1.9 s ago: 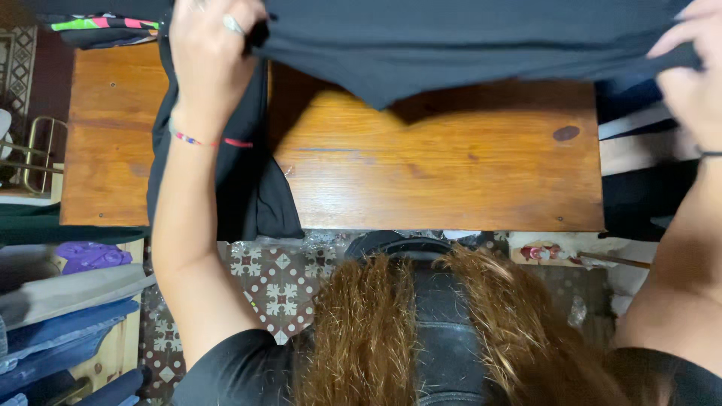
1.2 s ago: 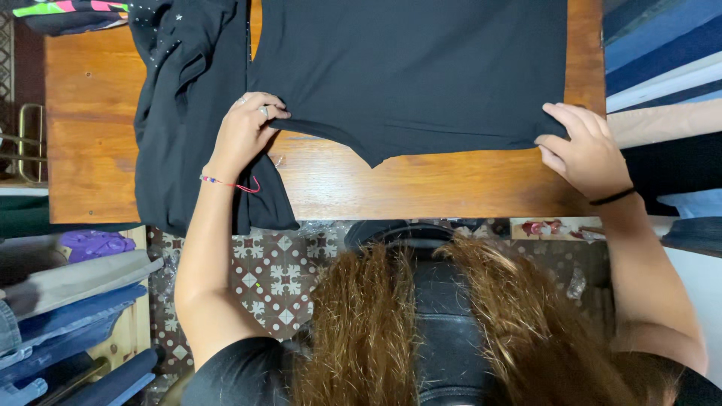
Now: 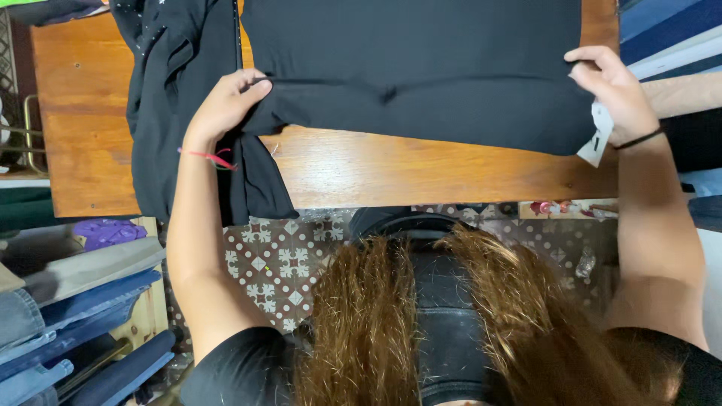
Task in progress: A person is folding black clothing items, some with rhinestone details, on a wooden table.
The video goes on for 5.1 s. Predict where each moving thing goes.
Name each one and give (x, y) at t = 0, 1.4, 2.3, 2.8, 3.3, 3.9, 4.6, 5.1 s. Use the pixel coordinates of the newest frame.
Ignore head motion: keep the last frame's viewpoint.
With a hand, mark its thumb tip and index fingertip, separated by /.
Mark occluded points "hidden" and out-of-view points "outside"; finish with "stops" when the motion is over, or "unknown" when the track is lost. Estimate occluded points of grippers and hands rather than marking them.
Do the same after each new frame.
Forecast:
plain black top: (412, 68) (412, 66) (427, 58) (416, 71) (420, 84) (424, 86) (436, 80) (420, 81)
left hand: (271, 88)/(272, 99) (395, 138)/(405, 105) outside (259, 5)/outside (352, 62)/(351, 15) (372, 114)/(362, 96) (343, 55)/(343, 26) (355, 67)/(308, 52)
right hand: (576, 74)/(569, 64) (548, 114)/(519, 97) unknown

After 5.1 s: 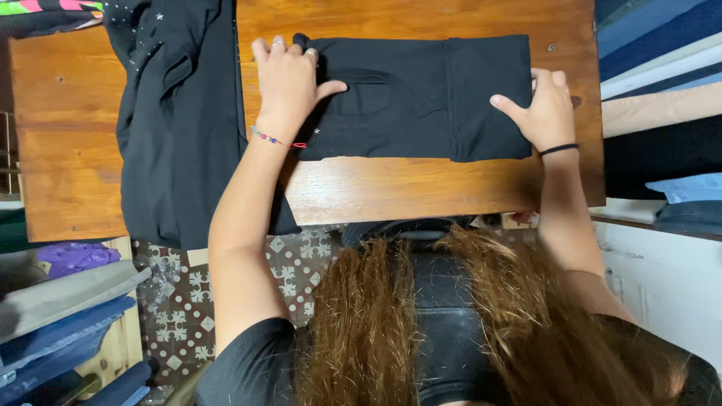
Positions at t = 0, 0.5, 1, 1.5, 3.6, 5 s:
plain black top: (417, 99) (454, 93) (406, 100) (405, 109) (415, 2) outside
plain black top: (190, 118) (190, 118) (190, 118) (190, 118) (188, 120) (411, 126)
left hand: (354, 86)/(307, 71) (357, 53)/(367, 58) (375, 80)/(369, 62) (374, 76)/(376, 62) (229, 46)/(211, 28) (380, 98)/(381, 78)
right hand: (494, 102)/(529, 78) (527, 56)/(532, 6) (458, 85)/(478, 49) (445, 111)/(434, 95) outside (496, 75)/(483, 60)

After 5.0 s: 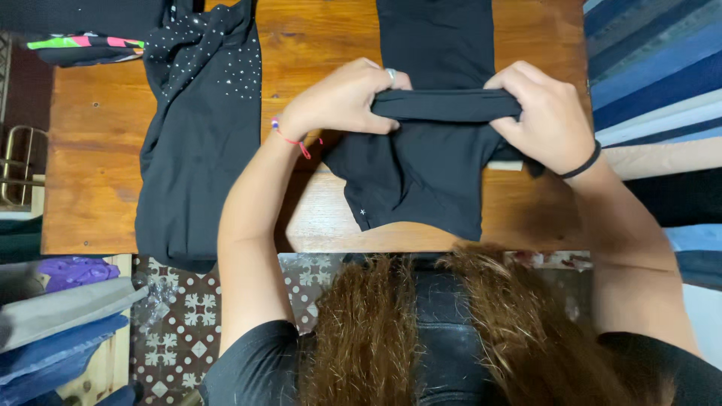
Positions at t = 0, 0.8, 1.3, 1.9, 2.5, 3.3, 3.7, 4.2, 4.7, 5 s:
plain black top: (423, 158) (453, 156) (474, 86) (425, 103) (426, 134) (421, 109) (421, 123) (429, 135) (436, 135) (430, 158)
left hand: (396, 131)/(398, 113) (266, 88)/(278, 75) (206, 75)/(220, 78) (306, 174)/(305, 165) (296, 198)/(295, 200) (282, 158)/(302, 157) (265, 199)/(293, 198) (353, 82)/(344, 49) (335, 80)/(339, 72) (294, 116)/(308, 111)
right hand: (504, 116)/(493, 103) (608, 199)/(597, 174) (654, 128)/(670, 146) (532, 172)/(537, 167) (573, 215)/(563, 215) (546, 179)/(529, 170) (582, 205)/(551, 204) unknown

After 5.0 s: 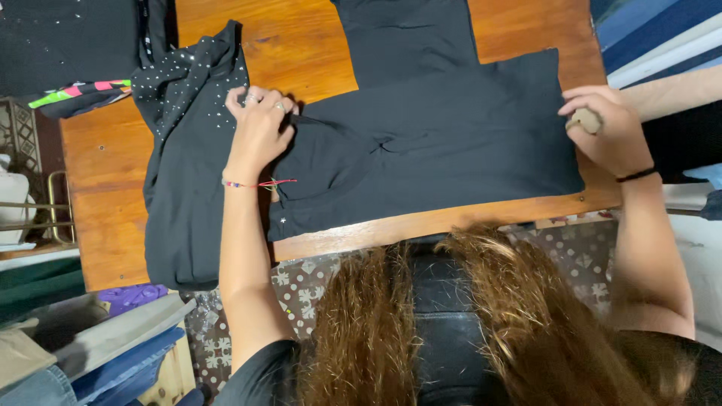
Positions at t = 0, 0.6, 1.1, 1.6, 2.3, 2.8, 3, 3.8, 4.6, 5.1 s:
plain black top: (423, 147) (413, 151) (386, 152) (385, 151) (378, 155) (349, 162) (332, 162) (369, 167) (376, 183) (384, 106)
left hand: (281, 130)/(293, 122) (299, 107)/(294, 118) (300, 111)/(296, 116) (301, 111)/(297, 116) (308, 119)/(295, 123) (327, 154)/(348, 130) (351, 171)/(346, 141) (361, 184)/(365, 153) (359, 186)/(352, 152) (317, 181)/(319, 166)
right hand: (574, 120)/(569, 116) (524, 119)/(547, 99) (497, 125)/(488, 118) (469, 139)/(455, 138) (462, 119)/(485, 83) (400, 142)/(398, 104) (373, 175)/(367, 139) (386, 177)/(378, 136) (386, 175)/(383, 145) unknown

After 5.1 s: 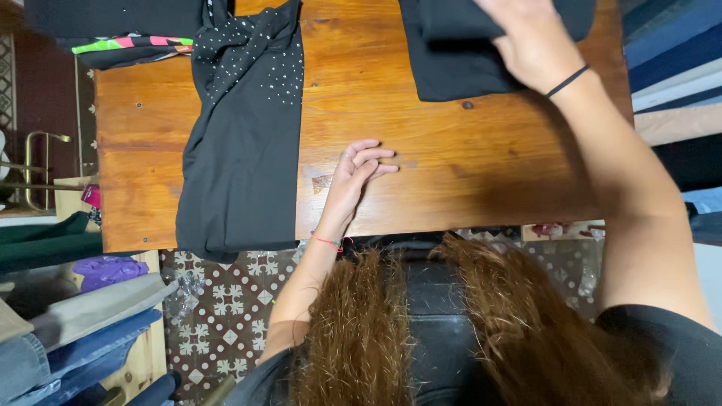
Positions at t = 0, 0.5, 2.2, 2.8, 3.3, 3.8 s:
plain black top: (444, 105) (469, 21) hidden hidden hidden hidden
black rhinestone top: (243, 135) (243, 135) (406, 92) (415, 111) (420, 111) (410, 133)
left hand: (375, 166)/(377, 151) (313, 163)/(284, 148) (138, 131)/(187, 97) (350, 146)/(350, 111) (305, 135)/(294, 131) (278, 247)/(274, 232)

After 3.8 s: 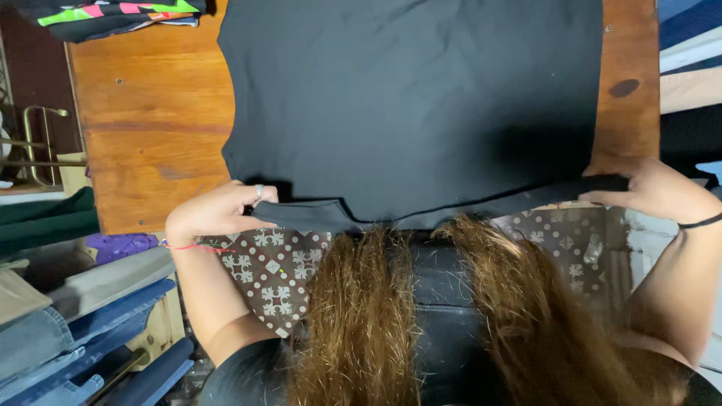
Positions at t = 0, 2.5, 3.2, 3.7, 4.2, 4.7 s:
black rhinestone top: (412, 107) (412, 106) (394, 126) (368, 130) (340, 132) (400, 127)
left hand: (276, 234)/(271, 218) (252, 43)/(247, 26) (344, 167)/(331, 130) (346, 167)/(330, 128) (345, 169)/(329, 130) (371, 204)/(374, 158)
right hand: (584, 204)/(584, 192) (612, 26)/(609, 11) (538, 120)/(554, 89) (487, 137)/(509, 91) (420, 148)/(429, 111) (470, 135)/(478, 87)

